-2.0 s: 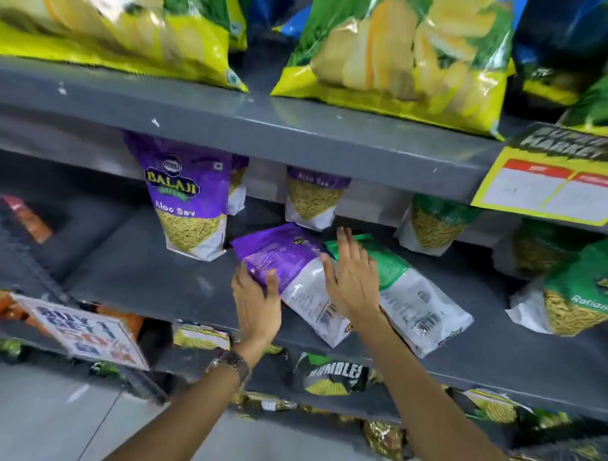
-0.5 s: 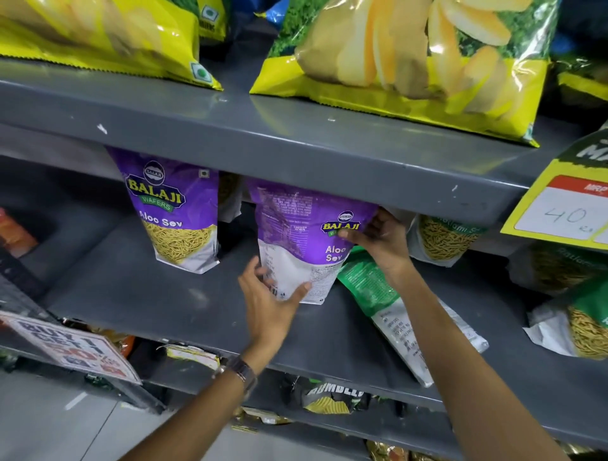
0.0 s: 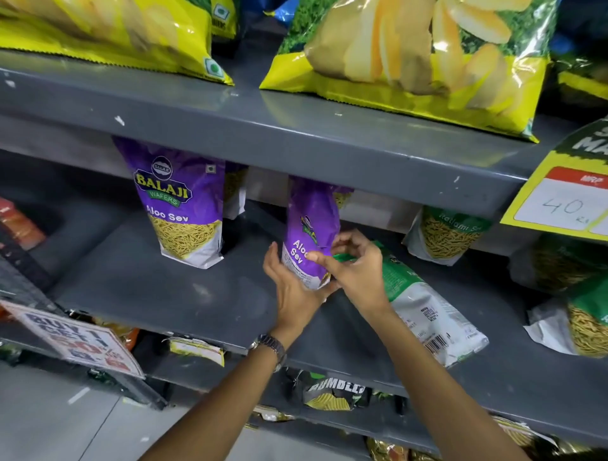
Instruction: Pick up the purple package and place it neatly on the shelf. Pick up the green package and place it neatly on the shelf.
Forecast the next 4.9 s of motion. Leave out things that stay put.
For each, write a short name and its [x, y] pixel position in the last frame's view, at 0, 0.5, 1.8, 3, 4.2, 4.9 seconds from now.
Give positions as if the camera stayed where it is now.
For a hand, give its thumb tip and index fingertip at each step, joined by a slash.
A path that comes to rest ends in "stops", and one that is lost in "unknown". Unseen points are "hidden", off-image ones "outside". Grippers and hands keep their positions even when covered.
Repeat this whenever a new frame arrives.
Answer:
green Balaji Ratlami Sev packet: [418, 306] [418, 306] [418, 306] [505, 297] [562, 293] [513, 288]
left hand: [338, 284]/[278, 245] [314, 280]/[285, 245] [287, 262]/[268, 226] [452, 315]/[427, 287] [530, 343]/[452, 280] [472, 313]/[444, 266]
right hand: [307, 257]/[327, 247] [320, 236]/[351, 194] [323, 249]/[342, 232] [480, 298]/[487, 285] [525, 290]/[544, 277] [514, 272]/[534, 242]

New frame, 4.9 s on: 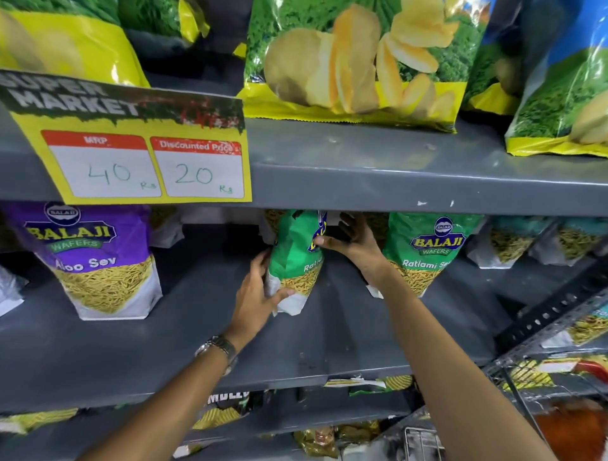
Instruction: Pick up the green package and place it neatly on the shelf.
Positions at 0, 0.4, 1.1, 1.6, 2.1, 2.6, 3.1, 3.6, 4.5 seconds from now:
green Balaji Ratlami Sev packet: [427, 250] [427, 250] [427, 250] [427, 250] [419, 254] [424, 259] [452, 289] [454, 292] [468, 297]
left hand: [296, 289]/[269, 250] [272, 275]/[260, 245] [294, 274]/[275, 252] [289, 279]/[248, 251] [405, 264]/[371, 250] [409, 259]/[389, 262] [433, 299]/[410, 294] [437, 305]/[416, 299] [271, 253]/[276, 255]
right hand: [317, 241]/[337, 210] [320, 245]/[338, 225] [321, 251]/[334, 238] [339, 254]/[358, 243] [455, 261]/[457, 259] [452, 267]/[445, 264] [486, 307]/[474, 302] [488, 313]/[476, 306] [336, 260]/[331, 257]

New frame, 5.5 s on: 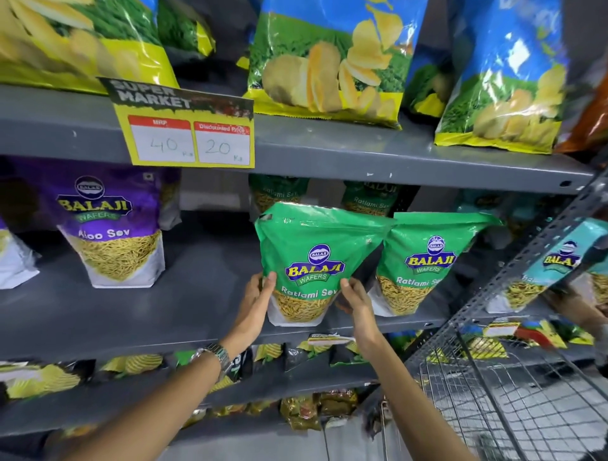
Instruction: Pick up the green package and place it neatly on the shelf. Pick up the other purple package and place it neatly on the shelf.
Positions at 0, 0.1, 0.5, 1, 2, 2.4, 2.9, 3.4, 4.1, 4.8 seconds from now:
purple Balaji Aloo Sev packet: [103, 221] [103, 221] [103, 221] [103, 221] [94, 248] [79, 255] stops
purple Balaji Aloo Sev packet: [12, 257] [12, 257] [12, 257] [12, 257] [12, 257] [12, 257] [12, 257] [12, 257] outside outside
left hand: [273, 273]/[279, 277] [275, 276]/[279, 277] [241, 276]/[239, 262] [44, 242]/[49, 238] [54, 271]/[71, 277] [32, 282]/[60, 285] outside outside outside outside
right hand: [341, 283]/[334, 281] [340, 284]/[334, 281] [323, 311]/[333, 302] [157, 235]/[155, 234] [153, 271]/[139, 282] [150, 277]/[135, 285] [18, 345]/[23, 333] outside/[22, 237] outside outside

